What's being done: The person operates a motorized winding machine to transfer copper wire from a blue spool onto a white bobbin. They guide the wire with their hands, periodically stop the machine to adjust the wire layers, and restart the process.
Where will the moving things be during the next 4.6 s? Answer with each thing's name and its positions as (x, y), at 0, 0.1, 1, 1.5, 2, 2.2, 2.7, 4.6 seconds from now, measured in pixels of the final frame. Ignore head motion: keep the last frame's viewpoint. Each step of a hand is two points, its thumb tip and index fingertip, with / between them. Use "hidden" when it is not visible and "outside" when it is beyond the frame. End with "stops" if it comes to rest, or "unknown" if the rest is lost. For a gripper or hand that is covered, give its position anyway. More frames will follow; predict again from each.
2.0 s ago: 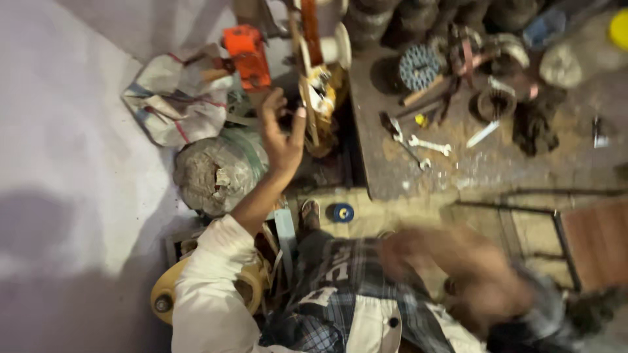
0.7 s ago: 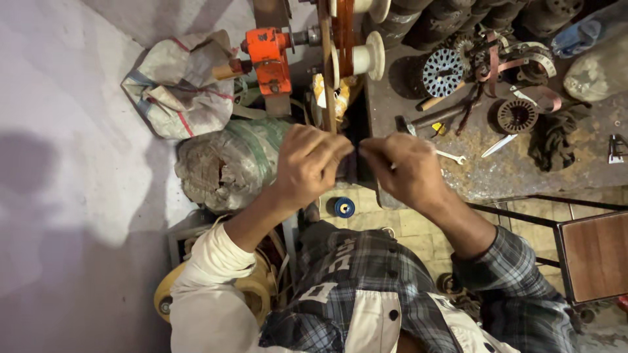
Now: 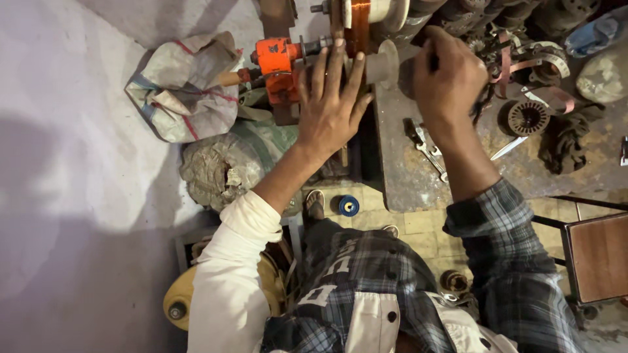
wooden winding arm with two white bobbins and copper coil: (359, 39) (359, 40) (359, 40) (360, 40) (360, 37) (362, 16) (361, 25) (339, 29)
thin copper wire strand: hidden hidden hidden (389, 47) (381, 48) (380, 46) (366, 47) hidden
left hand: (371, 97)/(361, 56) (372, 97)/(361, 56) (369, 97)/(361, 55) (368, 96)/(363, 57) (353, 59)/(353, 48) (369, 59)/(367, 55) (359, 51)/(359, 49) unknown
right hand: (428, 43)/(428, 29) (430, 44)/(430, 29) (403, 49)/(401, 32) (401, 47)/(396, 40) (390, 45)/(388, 44) (386, 43)/(385, 49) (370, 55)/(371, 42) (345, 60)/(353, 49)

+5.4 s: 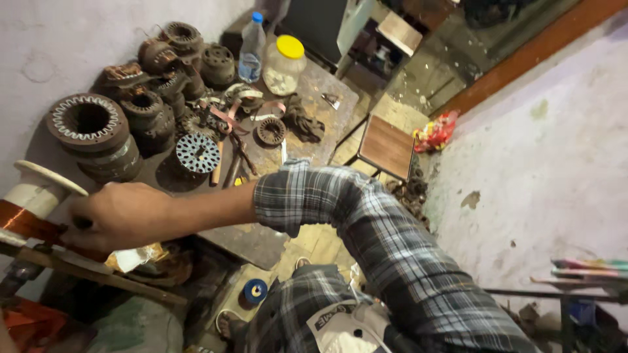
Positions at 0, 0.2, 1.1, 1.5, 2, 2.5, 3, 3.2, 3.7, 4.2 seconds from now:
wooden winding arm with two white bobbins and copper coil: (37, 224) (34, 224) (15, 224) (8, 217) (59, 201) (50, 220) (38, 228) (33, 225) (25, 228) (48, 235)
thin copper wire strand: hidden hidden hidden hidden hidden hidden (198, 251) (205, 272) (214, 285) (213, 293)
right hand: (81, 241)/(75, 222) (88, 244)/(74, 231) (77, 242)/(73, 224) (64, 200)/(51, 210) (134, 293)/(116, 292) (200, 183)/(178, 182) (217, 253)/(211, 262) (212, 274)/(214, 282) (222, 288)/(236, 296) (222, 293)/(240, 300)

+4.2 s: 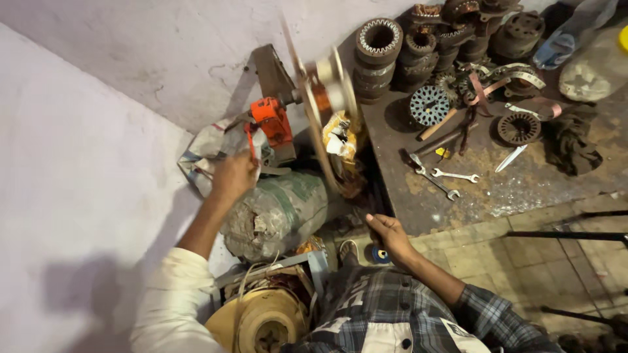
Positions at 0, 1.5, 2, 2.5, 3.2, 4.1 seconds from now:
wooden winding arm with two white bobbins and copper coil: (322, 100) (326, 96) (329, 93) (328, 87) (321, 87) (328, 92)
orange crank with wooden handle: (242, 165) (244, 164) (222, 97) (246, 119) (246, 165) (251, 133)
thin copper wire strand: (365, 211) (371, 225) stops
left hand: (259, 166)/(248, 158) (258, 168)/(234, 128) (231, 90)/(209, 51) (261, 131)/(246, 97) (259, 169)/(252, 164) (264, 128)/(260, 124)
right hand: (369, 216)/(376, 233) (374, 229)/(378, 246) (377, 231)/(381, 249) (377, 232)/(379, 249) (375, 227)/(375, 244) (374, 226)/(374, 244)

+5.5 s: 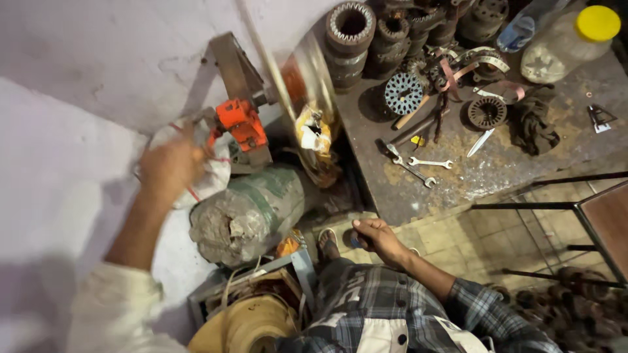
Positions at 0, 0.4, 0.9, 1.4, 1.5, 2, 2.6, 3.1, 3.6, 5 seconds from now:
orange crank with wooden handle: (191, 157) (210, 126) (175, 100) (206, 167) (181, 128) (219, 172) (225, 168) (210, 126) (183, 91) (193, 97)
left hand: (207, 157)/(193, 128) (223, 113)/(202, 90) (189, 99)/(164, 55) (219, 180)/(210, 165) (199, 136)/(181, 111) (231, 172)/(223, 174) (237, 166)/(228, 162) (223, 108)/(201, 87) (196, 86)/(169, 52) (208, 88)/(184, 58)

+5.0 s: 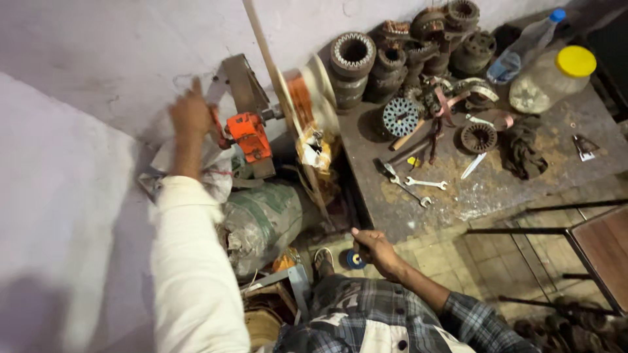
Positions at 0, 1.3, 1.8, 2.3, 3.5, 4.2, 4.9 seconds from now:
orange crank with wooden handle: (203, 112) (192, 106) (213, 174) (225, 156) (229, 186) (198, 104) (226, 169)
thin copper wire strand: (352, 226) (351, 226) (350, 225) (349, 221) (349, 217) (346, 209) (333, 173)
left hand: (218, 104)/(198, 76) (205, 108)/(191, 79) (215, 185)/(213, 182) (244, 157)/(231, 141) (241, 185)/(225, 167) (217, 95)/(198, 72) (246, 163)/(236, 148)
right hand: (355, 230)/(360, 249) (353, 232)/(366, 248) (353, 229)/(363, 249) (352, 225)/(360, 245) (353, 221)/(358, 242) (349, 213)/(356, 235) (338, 177)/(345, 198)

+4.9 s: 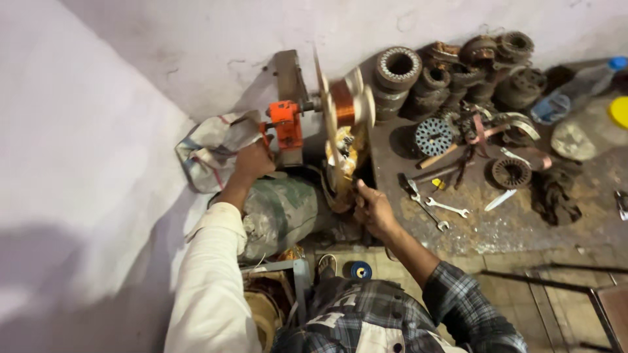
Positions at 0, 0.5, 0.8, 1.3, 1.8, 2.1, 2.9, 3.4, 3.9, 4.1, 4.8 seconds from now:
wooden winding arm with two white bobbins and copper coil: (342, 104) (331, 94) (337, 103) (348, 111) (344, 112) (338, 114) (338, 114) (338, 114) (342, 116) stops
thin copper wire strand: (358, 177) (353, 189) (353, 205) (370, 177) hidden hidden hidden (354, 183) (375, 118) (368, 118) (359, 124)
left hand: (278, 152)/(272, 137) (317, 168)/(311, 162) (315, 148)/(344, 145) (336, 98)/(315, 66) (330, 106)/(309, 80) (344, 165)/(337, 145) (501, 296)/(532, 293) (349, 187)/(347, 180) (345, 155)/(334, 136) (357, 157)/(346, 132) (356, 158)/(347, 134)
right hand: (363, 183)/(365, 204) (356, 190)/(360, 210) (353, 204)/(359, 219) (370, 176)/(376, 169) (434, 200)/(427, 214) (483, 209)/(462, 217) (385, 198)/(383, 187) (362, 189)/(361, 178) (385, 121)/(384, 116) (378, 122)/(376, 116) (368, 124)/(363, 123)

